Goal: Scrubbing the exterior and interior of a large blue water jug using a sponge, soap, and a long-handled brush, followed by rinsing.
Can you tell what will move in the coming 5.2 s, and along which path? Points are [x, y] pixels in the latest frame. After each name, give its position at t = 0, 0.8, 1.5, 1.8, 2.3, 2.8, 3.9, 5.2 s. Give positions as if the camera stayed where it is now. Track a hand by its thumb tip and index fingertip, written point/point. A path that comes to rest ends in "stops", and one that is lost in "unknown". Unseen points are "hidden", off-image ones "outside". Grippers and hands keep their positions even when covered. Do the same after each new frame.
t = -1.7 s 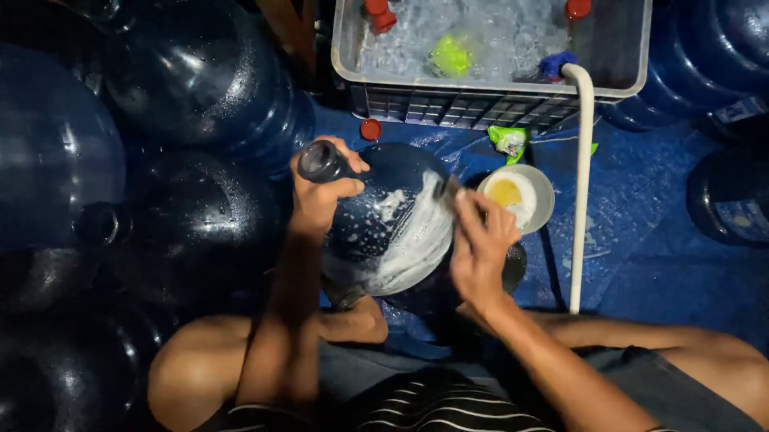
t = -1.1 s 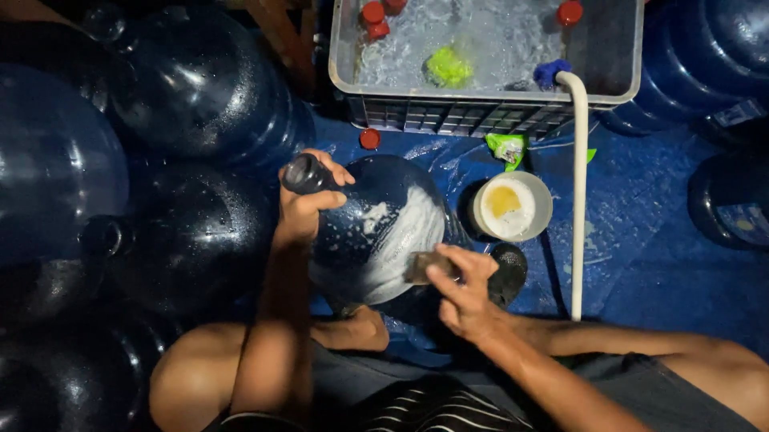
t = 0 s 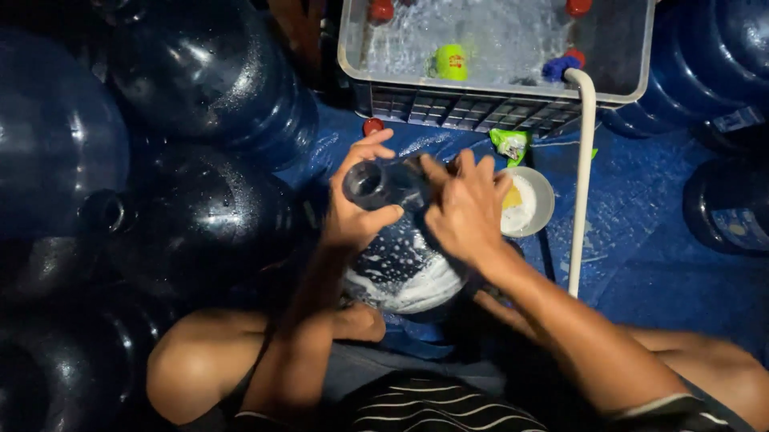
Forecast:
large blue water jug: [399, 240] [406, 240] [397, 234] [392, 237] [399, 226] [397, 223] [392, 214] [388, 233]
small scrubbing sponge: [419, 168] [432, 215] [447, 217] [442, 197] [431, 261] [456, 211] [444, 250] [430, 232]
left hand: [402, 210]/[394, 160] [405, 208]/[394, 143] [385, 185]/[344, 153] [375, 183]/[348, 159] [366, 188]/[343, 163] [371, 181]/[352, 155] [357, 169]/[339, 148] [366, 201]/[354, 169]
right hand: [433, 205]/[423, 159] [456, 266]/[430, 212] [468, 246]/[450, 211] [466, 225]/[448, 194] [455, 289]/[428, 262] [485, 240]/[458, 209] [446, 284]/[440, 250] [460, 255]/[427, 232]

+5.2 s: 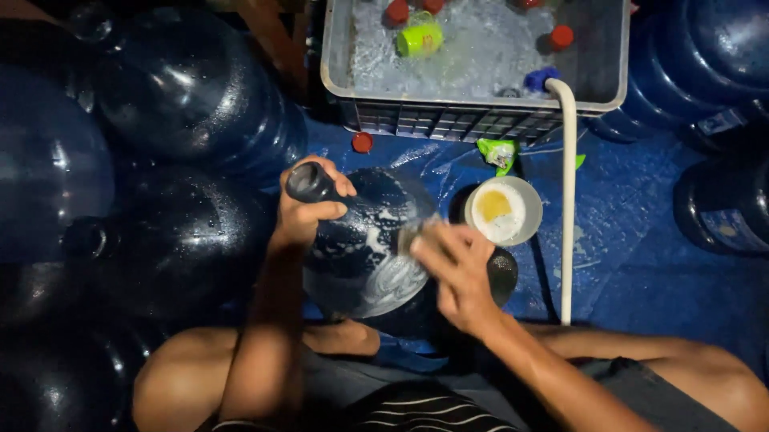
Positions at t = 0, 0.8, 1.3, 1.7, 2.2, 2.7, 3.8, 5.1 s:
large blue water jug: [373, 244] [378, 247] [374, 251] [372, 255] [374, 256] [379, 248] [362, 241] [392, 242]
small scrubbing sponge: [412, 241] [424, 189] [376, 173] [420, 214] [423, 209] [382, 165] [424, 210] [425, 166]
left hand: [349, 213]/[336, 182] [363, 221]/[354, 192] [368, 222]/[359, 195] [372, 231]/[366, 205] [374, 232]/[369, 206] [372, 227]/[367, 203] [327, 211]/[312, 186] [363, 218]/[342, 195]
right hand: [443, 262]/[409, 242] [455, 213]/[422, 180] [403, 195]/[374, 167] [443, 266]/[423, 206] [454, 255]/[423, 198] [402, 172]/[371, 161] [434, 234]/[434, 206] [445, 184]/[432, 159]

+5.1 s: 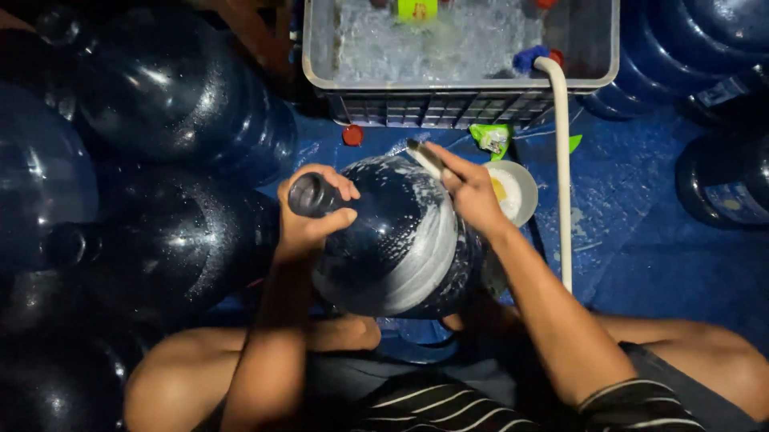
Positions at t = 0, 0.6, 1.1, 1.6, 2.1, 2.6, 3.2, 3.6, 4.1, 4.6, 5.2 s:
large blue water jug: [390, 238] [382, 247] [374, 245] [369, 243] [376, 243] [380, 239] [389, 247] [380, 247] [381, 231] [393, 244] [377, 240]
small scrubbing sponge: [424, 157] [410, 168] [413, 210] [430, 254] [423, 204] [433, 176] [438, 183] [425, 231] [405, 246] [375, 169] [443, 209]
left hand: [359, 213]/[338, 189] [354, 222]/[338, 196] [357, 226]/[343, 201] [334, 227]/[330, 191] [352, 219]/[342, 190] [338, 208]/[321, 182] [378, 244]/[377, 189] [353, 206]/[340, 189] [354, 198]/[338, 179] [375, 219]/[369, 190] [350, 215]/[333, 189]
right hand: [445, 175]/[431, 149] [440, 181]/[405, 162] [454, 252]/[414, 201] [446, 283]/[432, 253] [454, 229]/[425, 202] [443, 194]/[436, 166] [457, 206]/[443, 174] [450, 265]/[424, 224] [439, 283]/[398, 248] [398, 168]/[354, 167] [460, 232]/[447, 201]

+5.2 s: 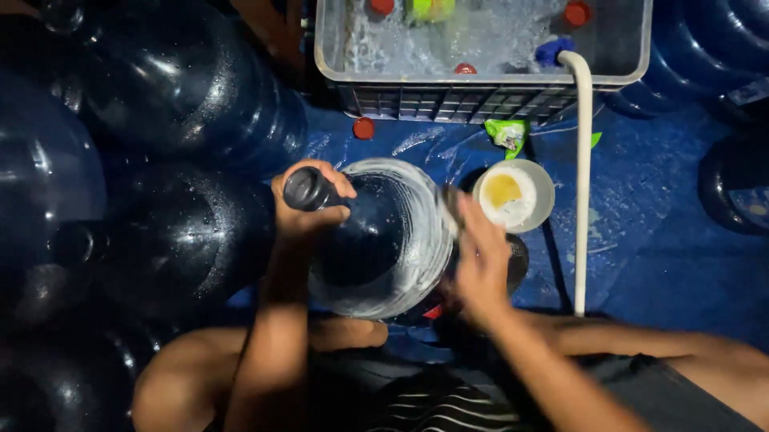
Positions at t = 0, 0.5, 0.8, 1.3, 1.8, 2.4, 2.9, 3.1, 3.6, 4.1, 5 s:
large blue water jug: [382, 240] [381, 229] [388, 241] [380, 227] [387, 227] [386, 241] [403, 251] [391, 246] [401, 249] [387, 232] [374, 215]
small scrubbing sponge: [451, 209] [411, 274] [426, 166] [418, 262] [434, 261] [430, 263] [399, 166] [399, 180] [395, 166] [465, 229] [482, 195]
left hand: [355, 214]/[337, 187] [335, 193]/[313, 168] [351, 208]/[333, 179] [325, 188]/[307, 166] [343, 227]/[326, 194] [358, 196]/[330, 165] [395, 219]/[392, 210] [378, 206]/[368, 187] [385, 200]/[384, 203] [344, 186]/[323, 171] [297, 170]/[274, 170]
right hand: [467, 233]/[455, 201] [427, 308]/[403, 287] [447, 180]/[428, 155] [430, 290]/[416, 260] [456, 289]/[434, 264] [447, 310]/[433, 266] [426, 164]/[391, 159] [449, 209]/[403, 167] [417, 173]/[386, 157] [473, 251]/[469, 219] [489, 211]/[500, 183]

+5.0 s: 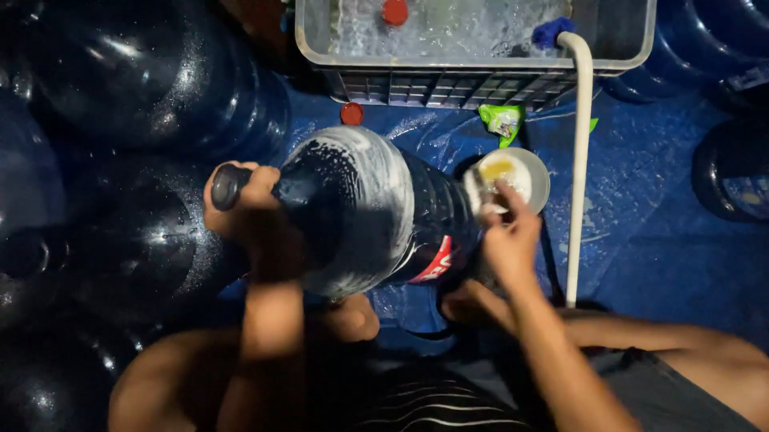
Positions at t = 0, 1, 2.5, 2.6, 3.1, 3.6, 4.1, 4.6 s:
small scrubbing sponge: [479, 193] [428, 209] [422, 222] [425, 187] [434, 177] [435, 194] [410, 236] [419, 235]
left hand: [282, 168]/[257, 168] [276, 169]/[242, 164] [286, 172]/[254, 154] [301, 186]/[270, 164] [309, 215]/[287, 182] [302, 157]/[273, 143] [294, 156]/[264, 143] [302, 161]/[257, 146]
right hand: [487, 210]/[498, 181] [421, 232]/[436, 197] [422, 247]/[425, 208] [430, 205]/[433, 183] [440, 195]/[442, 174] [441, 215]/[443, 184] [412, 257]/[411, 232] [408, 254]/[431, 221]

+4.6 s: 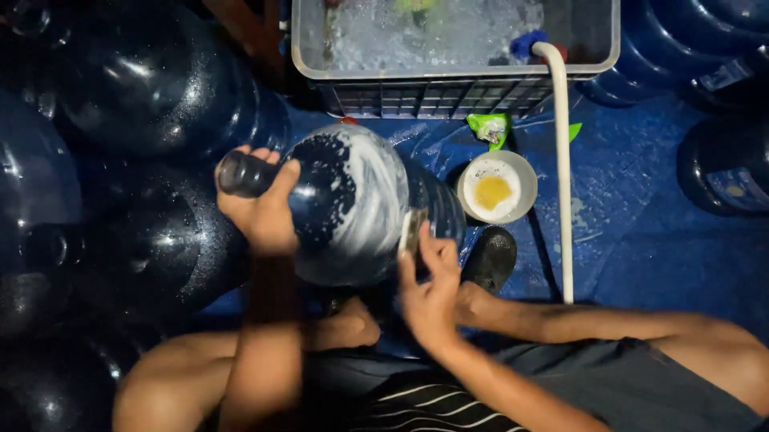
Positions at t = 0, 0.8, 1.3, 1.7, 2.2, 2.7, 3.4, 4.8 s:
small scrubbing sponge: [412, 232] [420, 169] [423, 190] [416, 203] [420, 218] [419, 214] [405, 213] [434, 200]
left hand: [300, 165]/[258, 152] [315, 172]/[288, 164] [301, 164]/[273, 159] [304, 170]/[275, 158] [305, 158]/[256, 153] [294, 163]/[252, 157] [295, 160]/[260, 158] [319, 200]/[280, 176]
right hand: [403, 251]/[423, 217] [428, 179]/[430, 165] [429, 218]/[427, 187] [424, 228]/[420, 196] [404, 241]/[425, 210] [415, 237]/[425, 205] [408, 237]/[406, 212] [440, 222]/[439, 193]

